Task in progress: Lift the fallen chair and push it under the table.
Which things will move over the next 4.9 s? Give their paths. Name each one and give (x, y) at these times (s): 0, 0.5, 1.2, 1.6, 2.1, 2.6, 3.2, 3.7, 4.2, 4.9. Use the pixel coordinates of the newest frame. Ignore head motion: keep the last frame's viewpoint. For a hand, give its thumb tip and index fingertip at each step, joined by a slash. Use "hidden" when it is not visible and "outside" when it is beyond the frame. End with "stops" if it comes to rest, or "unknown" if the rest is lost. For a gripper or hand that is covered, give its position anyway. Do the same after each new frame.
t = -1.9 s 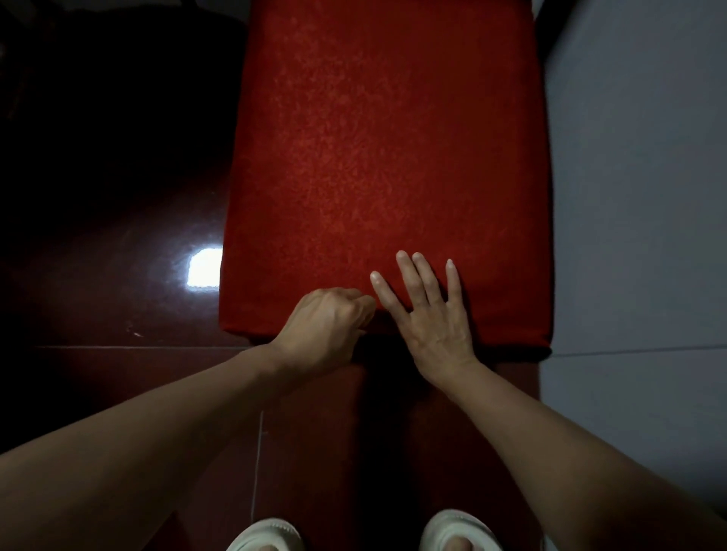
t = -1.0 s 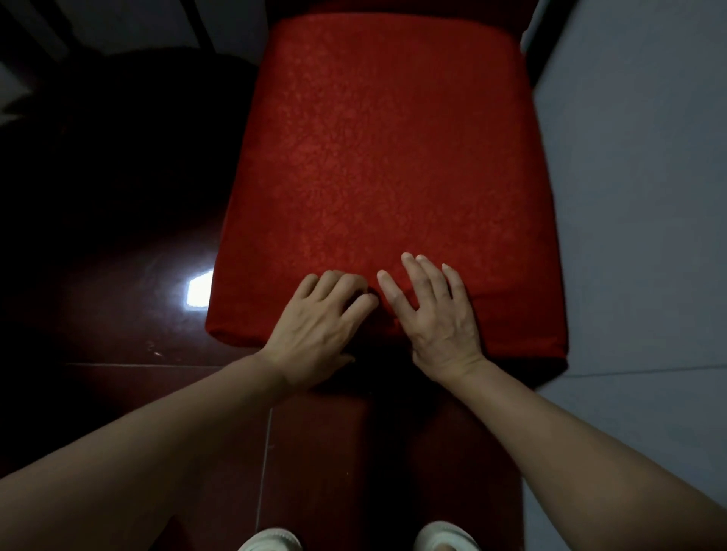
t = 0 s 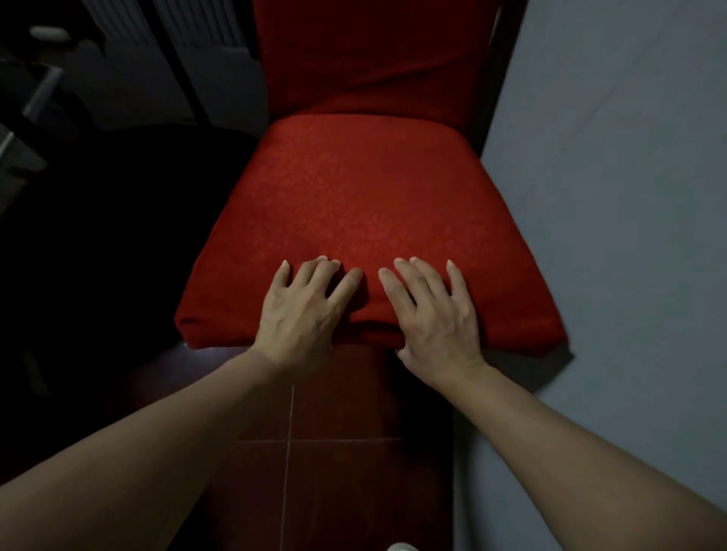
red fabric-covered chair: (373, 165) outside outside outside outside outside outside outside outside hidden
left hand: (328, 358)/(346, 273) (340, 101)/outside outside outside outside outside outside outside unknown
right hand: (406, 359)/(393, 274) (440, 153)/(426, 26) outside outside outside outside outside outside unknown

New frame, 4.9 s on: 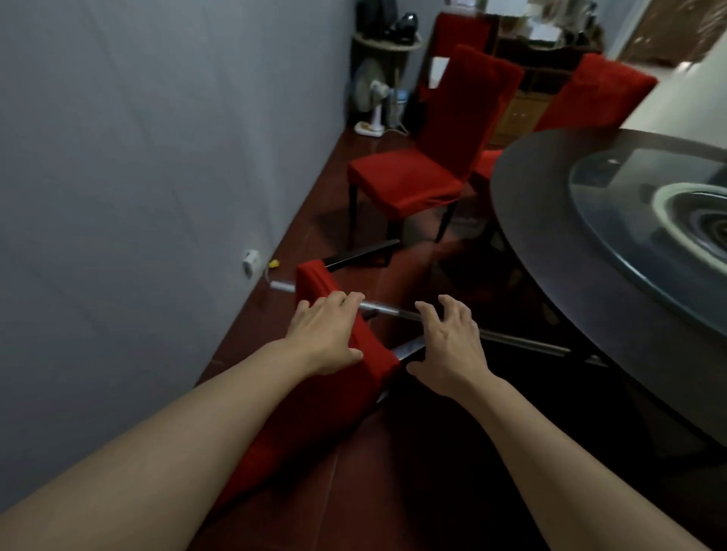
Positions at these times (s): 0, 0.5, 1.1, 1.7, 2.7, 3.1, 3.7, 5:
red fabric-covered chair: (318, 392) (318, 392) (318, 392) (318, 392) (288, 397) (287, 398) (283, 401) (312, 356)
left hand: (367, 348)/(364, 284) (233, 376)/(210, 328) (142, 459)/(118, 425) (186, 482)/(173, 459) (207, 474)/(191, 474) (198, 475)/(194, 478) (194, 480)/(186, 490) (192, 435)/(202, 398)
right hand: (408, 359)/(420, 296) (270, 375)/(267, 322) (188, 457)/(178, 411) (211, 497)/(198, 455) (224, 493)/(207, 469) (225, 493)/(209, 468) (226, 498)/(207, 475) (250, 463)/(232, 416)

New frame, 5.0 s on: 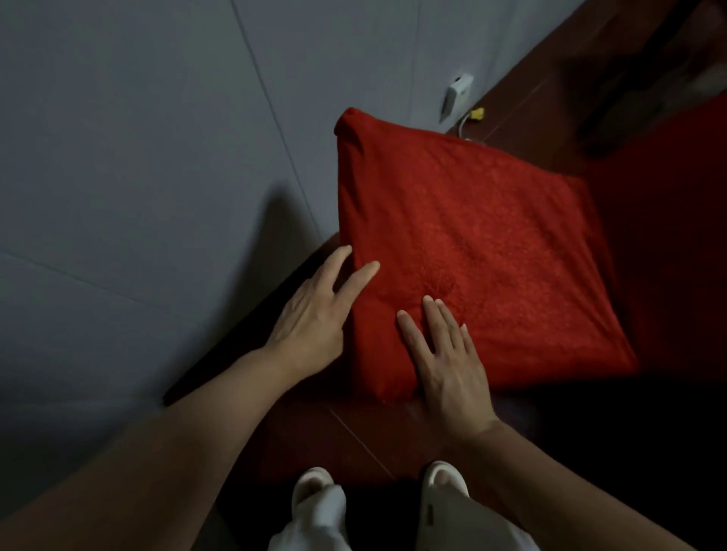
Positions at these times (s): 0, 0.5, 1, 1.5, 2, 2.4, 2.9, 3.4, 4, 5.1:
red fabric-covered chair: (534, 267) outside outside hidden hidden hidden hidden hidden outside outside
left hand: (339, 311)/(372, 258) (492, 221)/(574, 191) outside outside unknown
right hand: (406, 395)/(407, 312) (620, 363)/(653, 257) outside unknown

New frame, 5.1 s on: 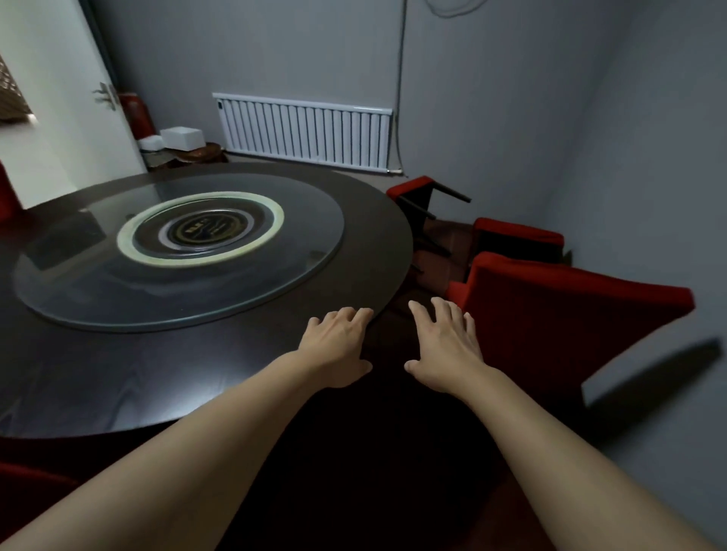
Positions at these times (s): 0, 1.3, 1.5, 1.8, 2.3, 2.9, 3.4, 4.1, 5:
left hand: (374, 361)/(372, 302) (486, 223)/(491, 198) (501, 216)/(508, 193) (529, 210)/(542, 190) (573, 209)/(593, 192) (611, 231)/(636, 215) (649, 277)/(682, 266) (651, 293)/(673, 289) (628, 245)/(657, 239)
right hand: (405, 358)/(413, 293) (501, 225)/(519, 200) (517, 217)/(538, 195) (540, 212)/(566, 193) (588, 209)/(615, 190) (628, 234)/(661, 217) (665, 288)/(724, 291) (692, 294)/outside (644, 244)/(686, 241)

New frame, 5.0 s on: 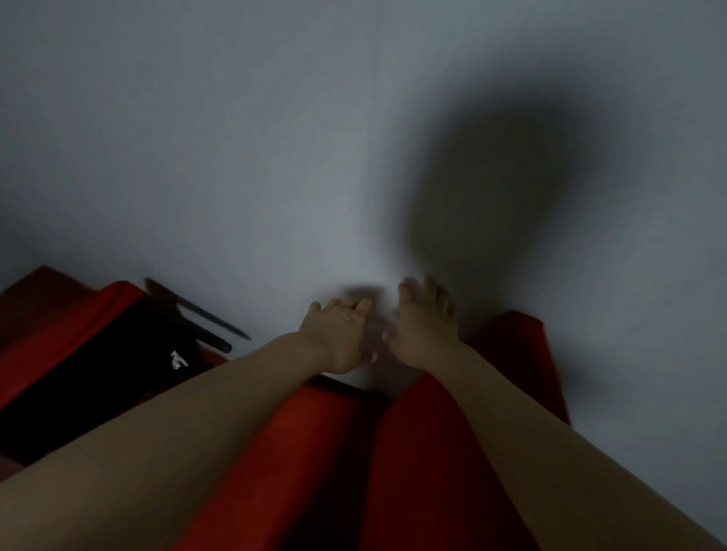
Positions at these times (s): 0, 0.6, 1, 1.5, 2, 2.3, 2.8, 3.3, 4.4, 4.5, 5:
left hand: (379, 351)/(370, 298) (146, 315)/(138, 263) (53, 323)/(32, 272) outside outside outside outside outside outside outside outside
right hand: (383, 327)/(403, 280) (175, 296)/(191, 243) (87, 301)/(104, 249) outside outside outside outside outside outside outside outside

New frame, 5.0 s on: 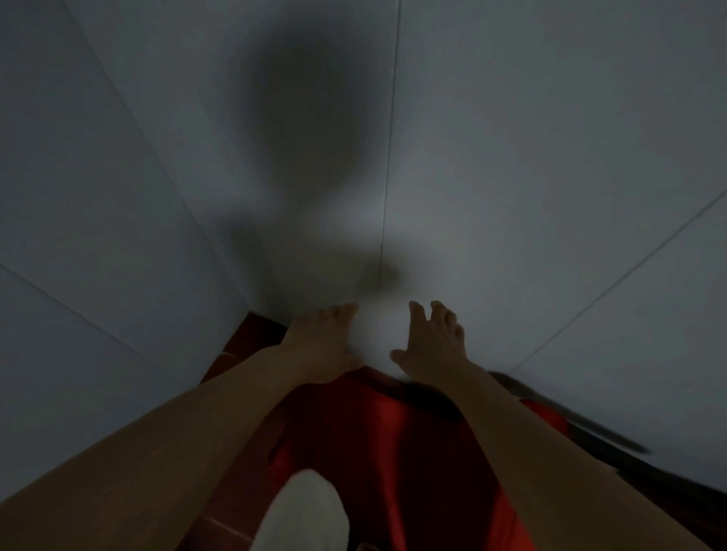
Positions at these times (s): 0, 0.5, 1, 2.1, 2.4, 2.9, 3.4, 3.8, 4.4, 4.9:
red fabric-covered chair: (426, 477) (426, 477) (426, 477) (426, 477) (426, 477) (426, 477) (426, 477) (426, 477) (387, 458) (381, 458)
left hand: (367, 357)/(357, 296) (397, 305)/(405, 261) (369, 296)/(412, 274) (308, 386)/(363, 371) (311, 390)/(360, 380) (284, 420)/(320, 402) (275, 428)/(302, 415) (288, 421)/(313, 420) (299, 419)/(312, 422) (301, 410)/(299, 417)
right hand: (389, 351)/(413, 298) (418, 313)/(456, 281) (397, 310)/(458, 310) (302, 420)/(354, 444) (299, 417)/(346, 438) (273, 448)/(315, 446) (266, 447)/(300, 445) (280, 439)/(310, 438) (293, 442)/(311, 438) (292, 437)/(311, 433)

